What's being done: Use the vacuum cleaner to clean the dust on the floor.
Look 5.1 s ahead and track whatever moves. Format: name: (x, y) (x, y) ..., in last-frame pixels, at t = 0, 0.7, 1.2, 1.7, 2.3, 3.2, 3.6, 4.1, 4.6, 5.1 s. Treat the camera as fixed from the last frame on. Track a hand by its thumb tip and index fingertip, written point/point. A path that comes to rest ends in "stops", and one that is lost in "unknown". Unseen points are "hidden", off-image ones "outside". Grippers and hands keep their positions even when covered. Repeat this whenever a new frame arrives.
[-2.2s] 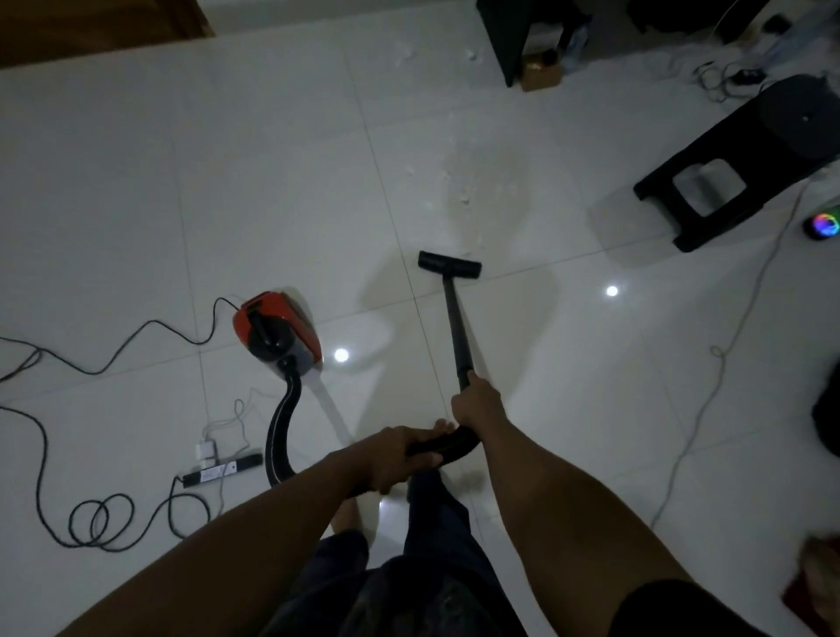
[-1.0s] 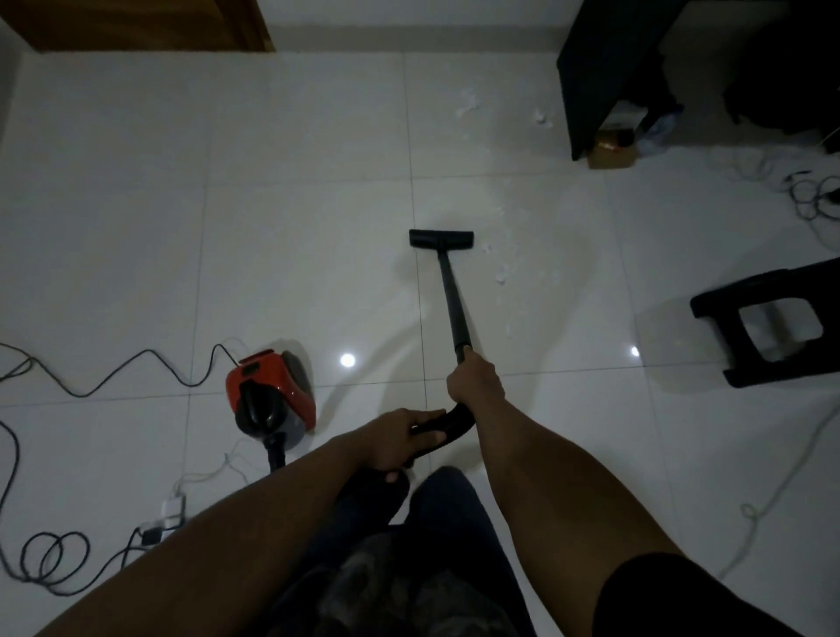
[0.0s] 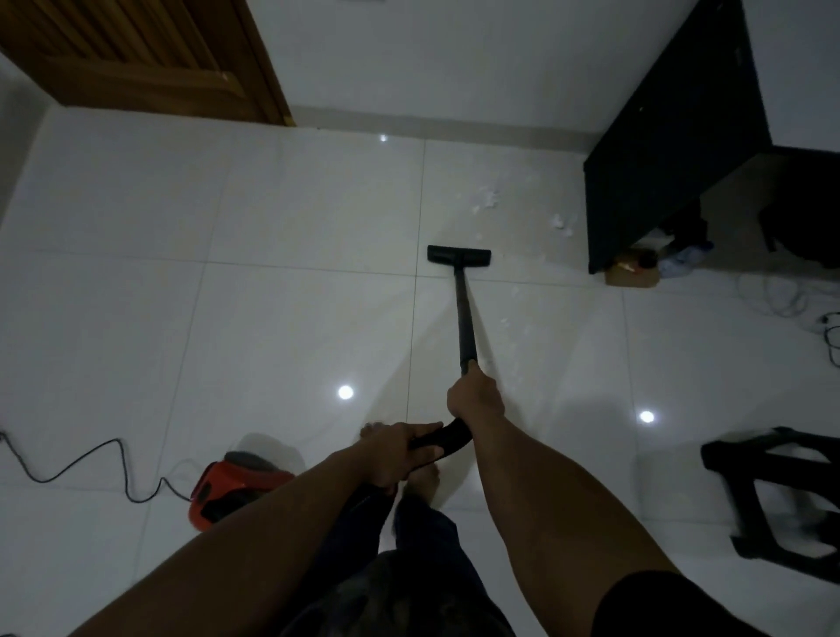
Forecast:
black vacuum hose and wand with floor nozzle: (466, 328) (453, 224) (455, 169) (459, 129) (465, 150) (470, 234) (486, 374) outside outside outside
left hand: (442, 445)/(440, 416) (418, 308)/(423, 304) (426, 251)/(429, 251) (440, 203)/(436, 198) (434, 221)/(435, 219) (423, 362)/(426, 334) (434, 541)/(436, 493) outside outside outside
right hand: (462, 391)/(473, 360) (445, 286)/(461, 265) (446, 236)/(462, 217) (455, 190)/(468, 174) (458, 208)/(472, 192) (456, 303)/(478, 281) (470, 436)/(489, 412) outside outside outside

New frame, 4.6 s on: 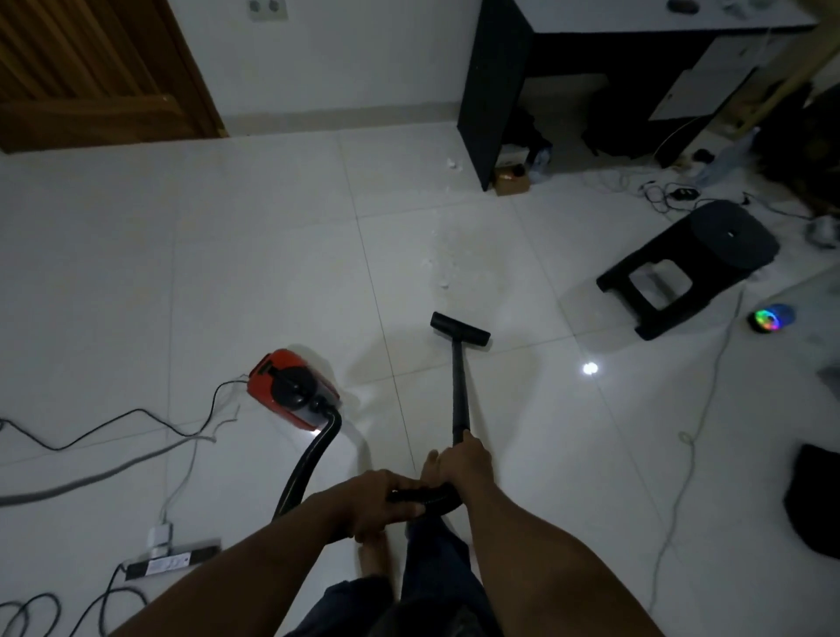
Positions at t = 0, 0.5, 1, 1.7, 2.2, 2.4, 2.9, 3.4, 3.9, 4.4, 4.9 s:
black vacuum hose and wand with floor nozzle: (461, 397) (469, 430) (499, 381) (500, 301) (477, 236) (473, 218) (461, 161) (444, 118) (422, 85) (418, 57) (414, 52)
left hand: (425, 504)/(434, 482) (440, 534)/(448, 511) (504, 483)/(498, 460) (523, 390)/(509, 374) (486, 300)/(477, 290) (478, 274)/(469, 264) (468, 202)/(459, 198) (455, 151)/(447, 148) (429, 113)/(425, 116) (422, 80)/(416, 81) (423, 77)/(416, 78)
right hand: (450, 452)/(469, 429) (467, 483)/(477, 464) (504, 435)/(508, 415) (512, 351)/(510, 330) (485, 281)/(486, 269) (478, 261)/(481, 250) (466, 203)/(467, 195) (453, 154)/(452, 151) (430, 119)/(431, 120) (427, 92)/(428, 91) (424, 86)/(426, 83)

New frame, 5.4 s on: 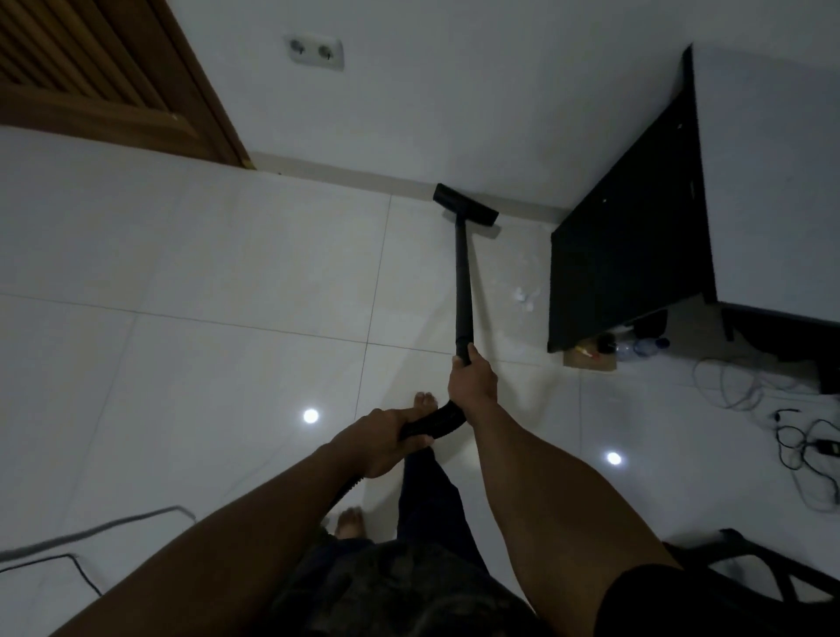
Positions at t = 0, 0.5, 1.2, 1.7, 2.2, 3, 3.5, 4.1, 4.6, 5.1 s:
black vacuum hose and wand with floor nozzle: (465, 299) (446, 484) outside outside outside outside outside (559, 529) (581, 426) (586, 351)
left hand: (428, 436)/(432, 405) outside/(385, 618) outside outside outside outside outside outside (585, 570)/(572, 534) (585, 466)/(575, 450)
right hand: (458, 356)/(471, 343) (425, 553)/(451, 518) outside outside outside outside outside (539, 594)/(552, 558) (571, 492)/(579, 460) (574, 413)/(582, 387)

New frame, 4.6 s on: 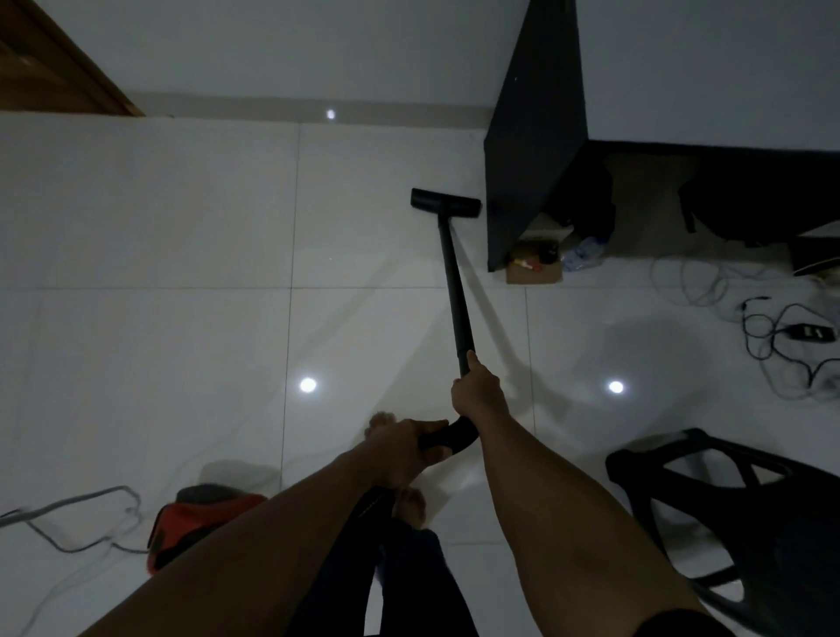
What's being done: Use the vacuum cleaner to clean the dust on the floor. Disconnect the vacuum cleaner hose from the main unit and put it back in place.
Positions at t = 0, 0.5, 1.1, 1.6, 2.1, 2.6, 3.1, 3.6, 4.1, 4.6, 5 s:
black vacuum hose and wand with floor nozzle: (458, 302) (463, 221) (479, 159) (475, 145) (439, 128) (235, 151) outside outside outside outside outside
left hand: (450, 444)/(448, 414) (449, 337)/(450, 327) (476, 265)/(470, 253) (470, 253)/(464, 240) (423, 247)/(412, 228) (247, 300)/(229, 267) outside outside outside outside outside
right hand: (462, 379)/(474, 346) (463, 295)/(475, 269) (484, 235)/(492, 210) (481, 225)/(488, 200) (439, 196)/(449, 177) (271, 213)/(277, 187) outside outside outside outside outside

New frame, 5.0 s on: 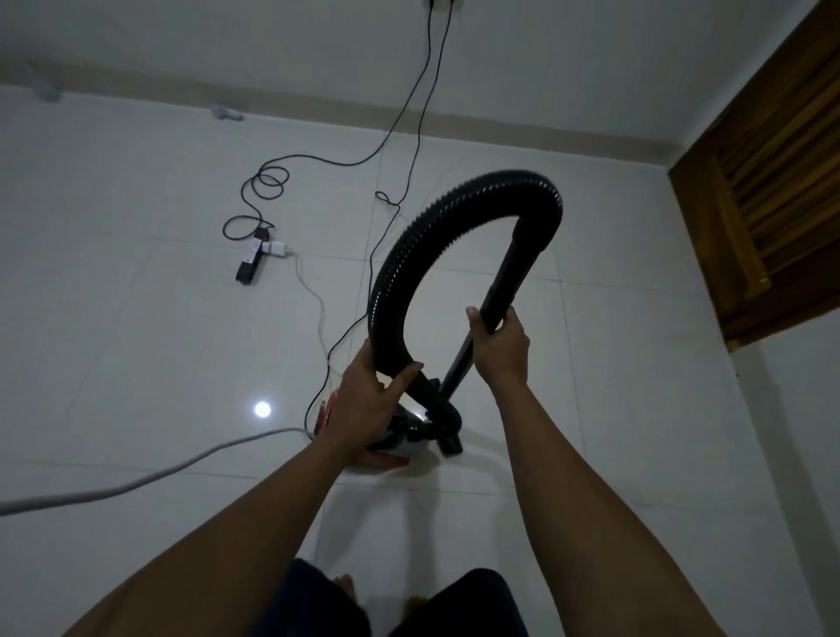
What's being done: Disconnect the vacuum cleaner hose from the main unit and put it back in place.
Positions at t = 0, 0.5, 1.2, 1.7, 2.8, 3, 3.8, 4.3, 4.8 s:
black vacuum hose and wand with floor nozzle: (499, 297) (460, 346) (443, 354) (447, 347) (448, 344) (451, 350) (486, 368) (603, 294) outside
red and black vacuum cleaner body: (381, 436) (381, 436) (381, 436) (367, 426) (371, 426) (370, 425) (380, 423) (425, 394) (528, 293)
left hand: (420, 359)/(399, 338) (431, 374)/(422, 358) (425, 369)/(416, 352) (388, 415)/(360, 394) (389, 415)/(363, 400) (391, 414)/(367, 397) (396, 416)/(387, 405) (459, 378)/(449, 365) (609, 220)/(582, 222)
right hand: (471, 304)/(482, 307) (439, 360)/(450, 355) (421, 395)/(433, 369) (424, 379)/(435, 366) (425, 378)/(437, 364) (421, 380)/(439, 365) (443, 381)/(477, 373) (540, 298)/(591, 294) outside

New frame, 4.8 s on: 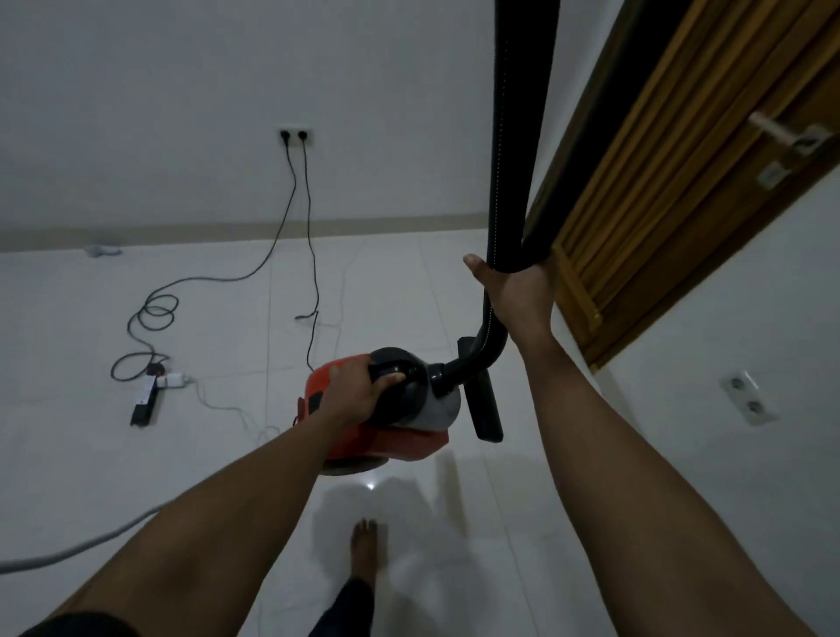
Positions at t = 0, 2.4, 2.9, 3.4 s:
black vacuum hose and wand with floor nozzle: (528, 247) (560, 132) (551, 150) (543, 167)
red and black vacuum cleaner body: (381, 410) hidden hidden (504, 197)
right hand: (465, 254)/(519, 246) (542, 142)/(552, 141) unknown

